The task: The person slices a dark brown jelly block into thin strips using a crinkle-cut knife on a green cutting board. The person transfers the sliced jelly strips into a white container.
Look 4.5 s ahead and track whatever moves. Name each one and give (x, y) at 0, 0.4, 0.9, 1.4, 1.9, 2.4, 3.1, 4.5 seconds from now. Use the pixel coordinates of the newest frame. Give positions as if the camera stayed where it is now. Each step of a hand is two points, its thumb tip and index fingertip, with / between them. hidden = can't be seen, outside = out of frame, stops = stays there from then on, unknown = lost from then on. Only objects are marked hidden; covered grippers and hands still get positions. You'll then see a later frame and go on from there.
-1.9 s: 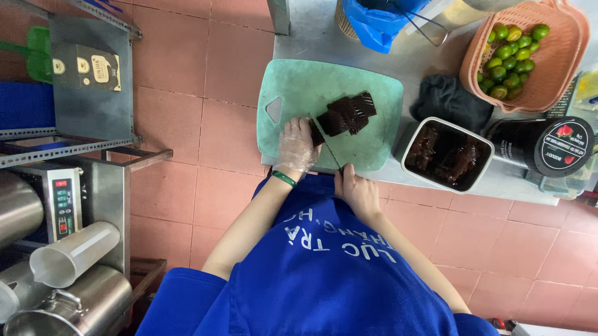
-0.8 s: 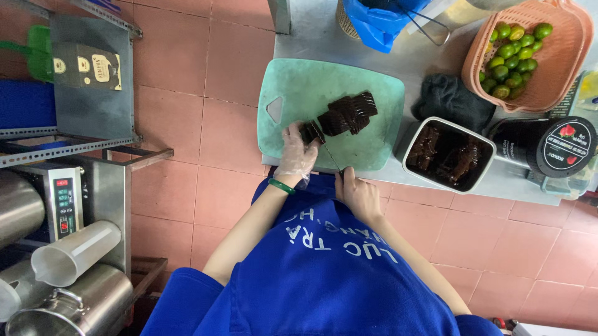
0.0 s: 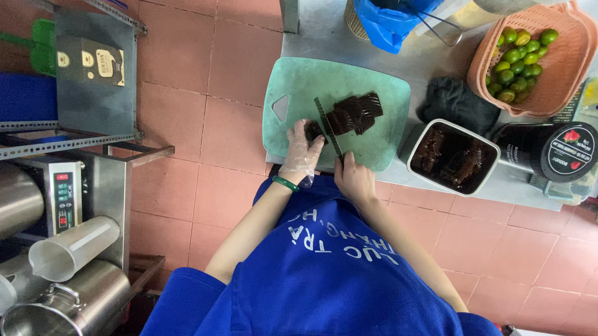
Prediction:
crinkle-cut knife: (329, 129) (327, 145) (319, 137) (332, 135) (365, 139) (366, 146) (338, 147) (326, 146)
dark brown jelly block: (313, 132) (312, 132) (311, 131) (307, 125) (321, 98) (316, 99) stops
dark brown jelly slab: hidden hidden hidden (328, 125) (328, 125) (333, 128) (311, 140) (310, 142)
left hand: (321, 139)/(308, 121) (318, 141)/(307, 122) (322, 138)/(304, 119) (309, 129)/(303, 114) (317, 114)/(321, 90) (328, 133)/(326, 120) (311, 144)/(297, 140) (312, 156)/(308, 147)
right hand: (337, 160)/(347, 162) (337, 175)/(348, 178) (327, 162)/(338, 162) (340, 163)/(348, 165) (367, 170)/(371, 174) (367, 174)/(371, 179) (346, 172)/(356, 176) (339, 165)/(351, 166)

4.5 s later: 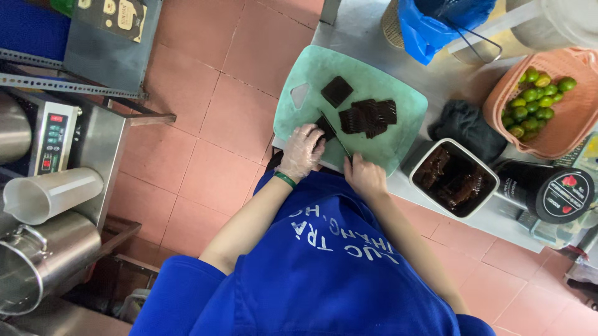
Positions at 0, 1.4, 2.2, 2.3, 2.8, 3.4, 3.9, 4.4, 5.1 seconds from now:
crinkle-cut knife: (337, 137) (335, 140) (332, 147) (333, 143) (330, 141) (329, 140) (327, 143) (327, 147) (335, 134)
dark brown jelly slab: (323, 129) (322, 131) (320, 134) (320, 133) (316, 137) (314, 138) (314, 137) (313, 135) (331, 116)
left hand: (323, 143)/(322, 133) (321, 146)/(321, 133) (319, 143)/(318, 132) (319, 144)/(318, 133) (318, 141)/(315, 131) (317, 139)/(314, 132) (315, 139)/(313, 132) (314, 137)/(311, 132) (318, 135)/(312, 123)
right hand: (347, 159)/(358, 162) (343, 162)/(353, 166) (341, 165)/(351, 168) (341, 164)/(351, 168) (340, 165)/(350, 169) (339, 166)/(348, 169) (338, 166)/(349, 165) (337, 171)/(347, 175) (342, 160)/(350, 166)

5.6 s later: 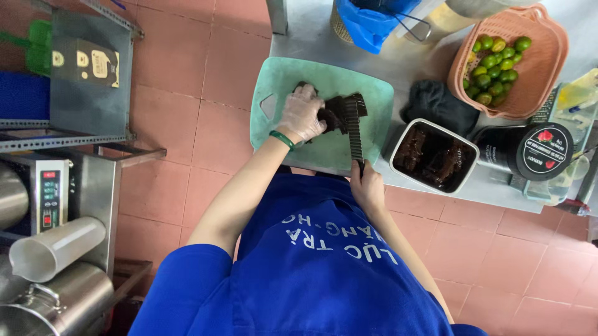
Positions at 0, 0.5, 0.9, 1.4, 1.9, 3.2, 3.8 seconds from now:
crinkle-cut knife: (354, 133) (354, 136) (316, 149) (313, 141) stops
dark brown jelly slab: hidden (313, 114) (283, 123) (290, 133) stops
left hand: (325, 126)/(321, 108) (320, 126)/(317, 114) (285, 128)/(280, 123) (292, 141)/(291, 130) (287, 138)/(281, 125) (289, 140)/(280, 131) (290, 141)/(281, 132)
right hand: (355, 163)/(358, 170) (354, 164)/(356, 169) (328, 172)/(337, 174) (323, 165)/(333, 169) stops

